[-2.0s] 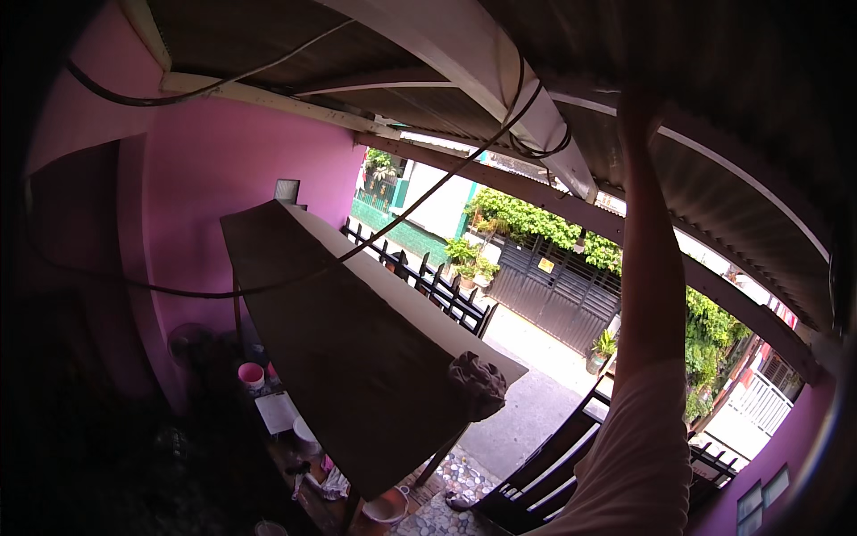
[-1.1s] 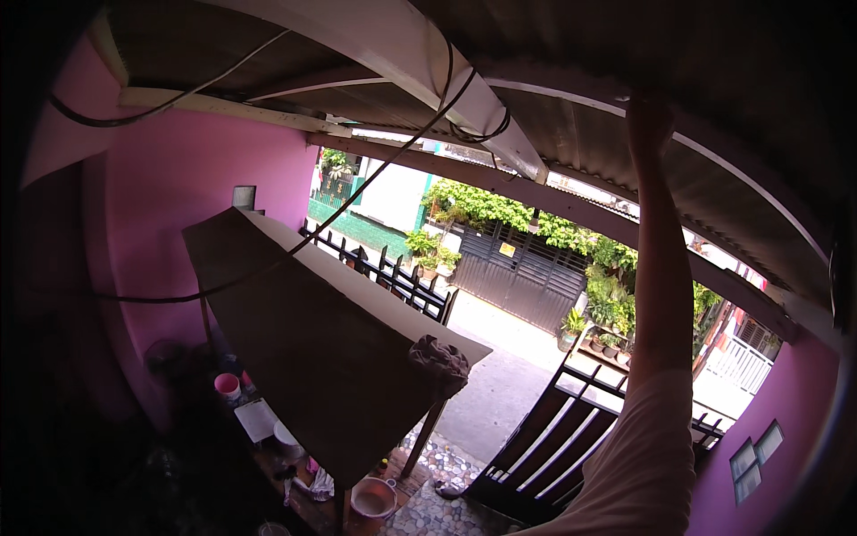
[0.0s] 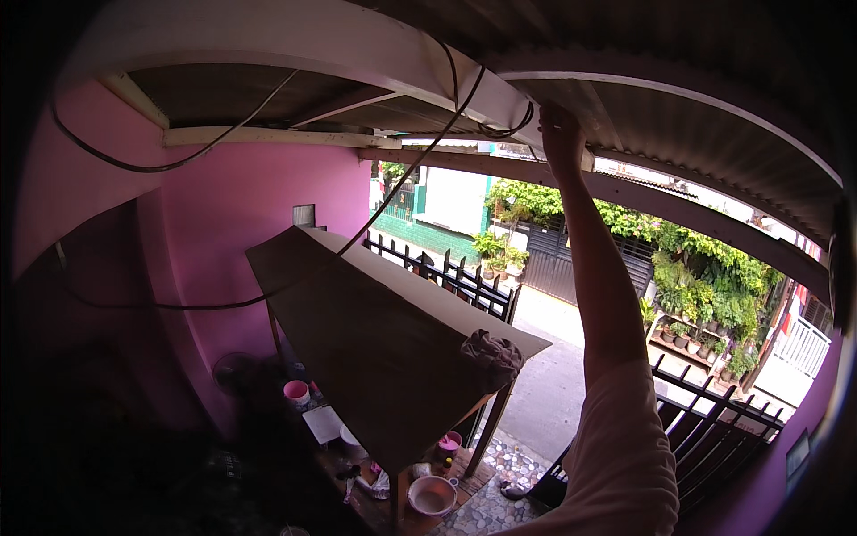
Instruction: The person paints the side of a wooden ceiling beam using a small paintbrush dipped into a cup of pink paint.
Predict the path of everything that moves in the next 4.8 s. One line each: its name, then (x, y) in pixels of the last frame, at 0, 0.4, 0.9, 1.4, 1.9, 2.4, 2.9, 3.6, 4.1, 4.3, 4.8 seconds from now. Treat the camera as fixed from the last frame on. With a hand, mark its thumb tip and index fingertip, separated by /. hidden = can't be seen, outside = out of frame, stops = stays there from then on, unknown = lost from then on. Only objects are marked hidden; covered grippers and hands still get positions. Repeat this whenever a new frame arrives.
small paintbrush: (545, 107) (543, 78) (502, 195) (367, 453) (346, 494) (323, 503) (327, 494) (353, 499) (432, 286) (493, 154) (497, 64)
small cup of pink paint: hidden hidden hidden outside (329, 528) (322, 525) (324, 518) (324, 518) (299, 526) (290, 534) outside
left hand: outside/(294, 532) outside outside outside/(320, 529) outside/(320, 513) outside/(312, 510) (341, 532)/(315, 503) (344, 532)/(316, 502) (323, 534)/(300, 513) outside/(295, 524) outside/(284, 535)
right hand: (544, 109)/(547, 102) (552, 89)/(552, 85) (538, 227)/(531, 216) (413, 439)/(402, 437) (379, 468)/(373, 473) (329, 486)/(332, 492) (341, 471)/(342, 476) (380, 478)/(372, 485) (486, 290)/(468, 294) (547, 174)/(528, 172) (515, 48)/(518, 57)

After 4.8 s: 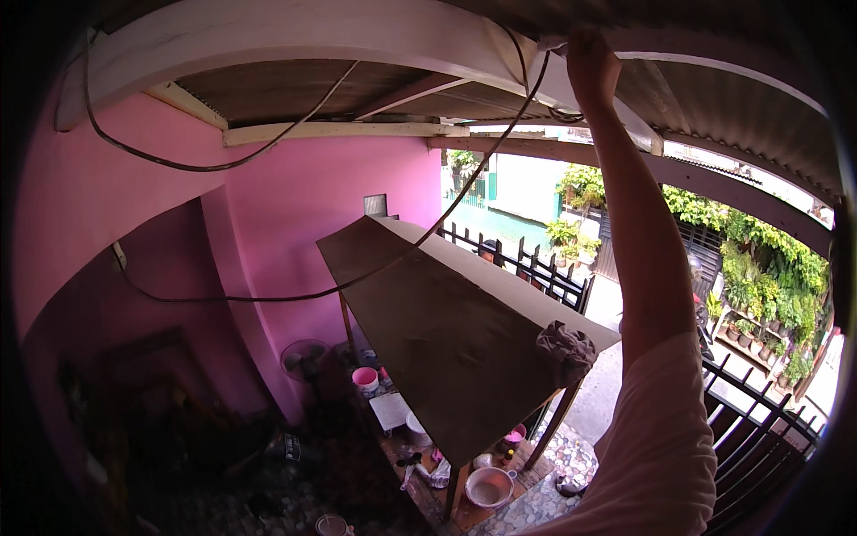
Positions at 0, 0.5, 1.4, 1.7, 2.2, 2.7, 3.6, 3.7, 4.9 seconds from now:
small paintbrush: (561, 47) (547, 28) (553, 36) (550, 34) (546, 39) (550, 43) (532, 51) (530, 52) (534, 58)
right hand: (577, 30)/(581, 38) (556, 20)/(564, 20) (557, 24)/(565, 23) (556, 27)/(563, 22) (551, 25)/(560, 20) (577, 41)/(570, 48) (546, 35)/(551, 37) (543, 35)/(549, 38) (549, 43)/(552, 47)

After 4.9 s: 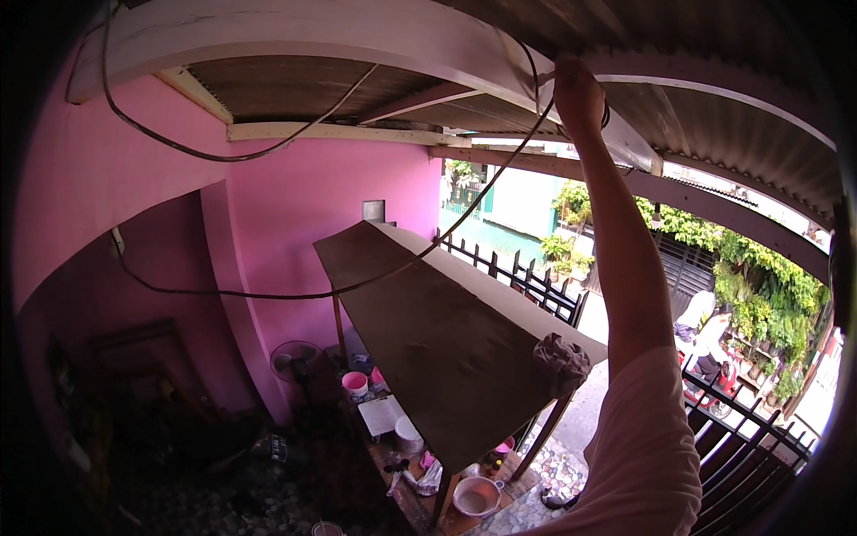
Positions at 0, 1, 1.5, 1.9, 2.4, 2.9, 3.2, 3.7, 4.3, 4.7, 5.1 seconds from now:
small paintbrush: (549, 76) (575, 64) (562, 58) (377, 448) (365, 496) (370, 499) (384, 496) (402, 496) (538, 191) (551, 88) (529, 64)
small cup of pink paint: (327, 529) (327, 531) outside (338, 524) (354, 517) (362, 519) (360, 519) (363, 517) (336, 524) (329, 528) (329, 529)
left hand: outside/(331, 527) outside/(331, 530) outside/(330, 529) (362, 534)/(334, 509) (373, 530)/(345, 501) (381, 532)/(353, 503) (380, 532)/(352, 501) (384, 529)/(357, 498) (359, 532)/(339, 510) outside/(336, 524) (353, 535)/(333, 520)
right hand: (566, 63)/(567, 67) (594, 58)/(594, 63) (607, 71)/(594, 69) (425, 417)/(417, 415) (375, 482)/(373, 478) (383, 477)/(381, 478) (411, 465)/(403, 472) (428, 479)/(423, 486) (587, 224)/(571, 224) (579, 103)/(575, 100) (537, 73)/(539, 68)

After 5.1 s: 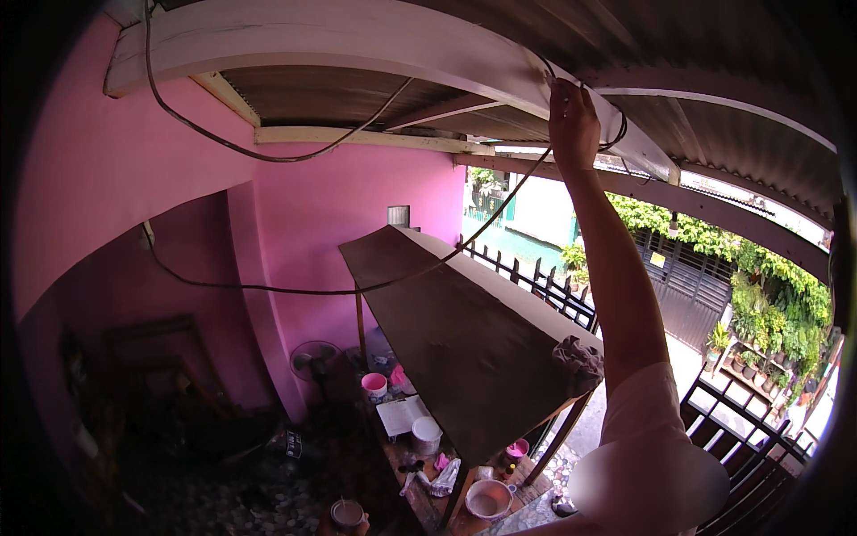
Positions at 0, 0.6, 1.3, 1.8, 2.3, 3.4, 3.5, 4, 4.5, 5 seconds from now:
small paintbrush: (550, 80) (551, 78) (552, 76) (559, 90) (570, 101) (563, 92) (562, 98) (550, 76) (542, 63) (535, 51)
right hand: (558, 89)/(559, 84) (556, 67)/(563, 71) (566, 68)/(577, 78) (567, 77)/(575, 86) (578, 90)/(585, 93) (582, 82)/(586, 86) (575, 89)/(579, 90) (552, 66)/(559, 67) (554, 64)/(556, 62) (579, 52)/(569, 53)

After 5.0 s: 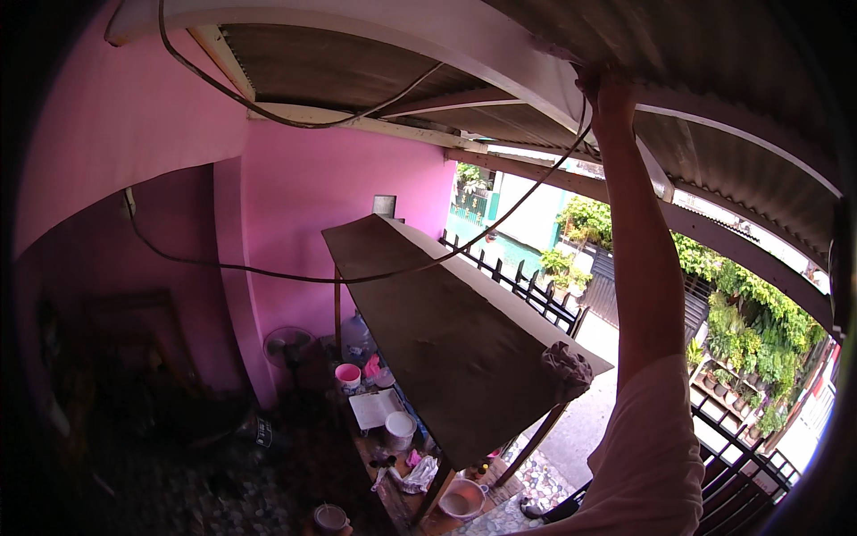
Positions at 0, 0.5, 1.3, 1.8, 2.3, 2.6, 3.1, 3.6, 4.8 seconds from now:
small paintbrush: (564, 55) (578, 76) (574, 51) (558, 47) (555, 54) (589, 100) (582, 111) (553, 155) (570, 147)
left hand: (351, 528)/(333, 514) (348, 528)/(330, 513) (347, 530)/(329, 516) (350, 533)/(329, 517) (355, 535)/(336, 520) outside/(338, 521) stops
right hand: (608, 63)/(597, 62) (585, 71)/(592, 74) (587, 44)/(594, 48) (594, 47)/(595, 54) (588, 62)/(580, 68) (606, 96)/(603, 97) (608, 118)/(607, 121) (568, 169)/(562, 171) (570, 166)/(568, 169)

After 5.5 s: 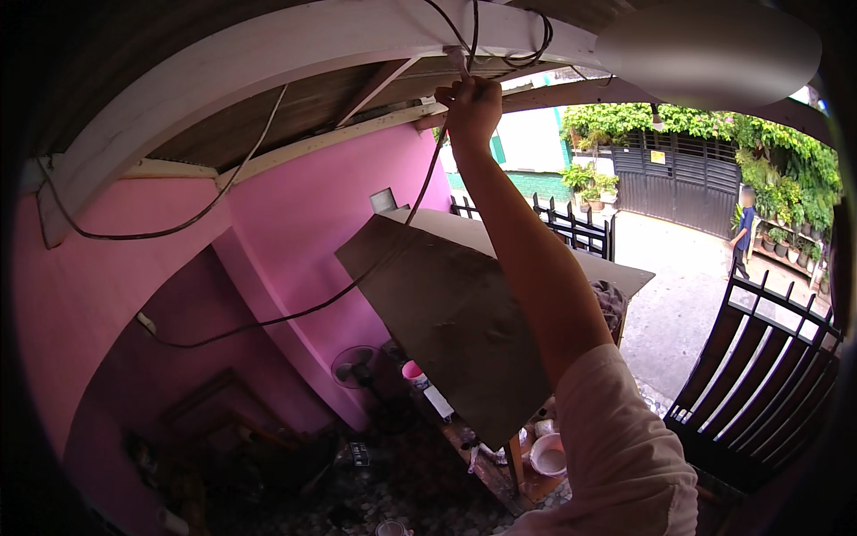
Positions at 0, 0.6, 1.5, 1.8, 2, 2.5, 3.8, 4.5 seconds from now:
small paintbrush: (461, 68) (426, 72) (425, 69) (466, 70) (379, 80) (467, 71) (337, 82) (308, 75)
right hand: (468, 83)/(466, 84) (442, 93)/(444, 94) (443, 90)/(449, 88) (459, 93)/(466, 89) (387, 97)/(391, 92) (471, 94)/(474, 87) (371, 106)/(369, 96) (330, 98)/(334, 90)

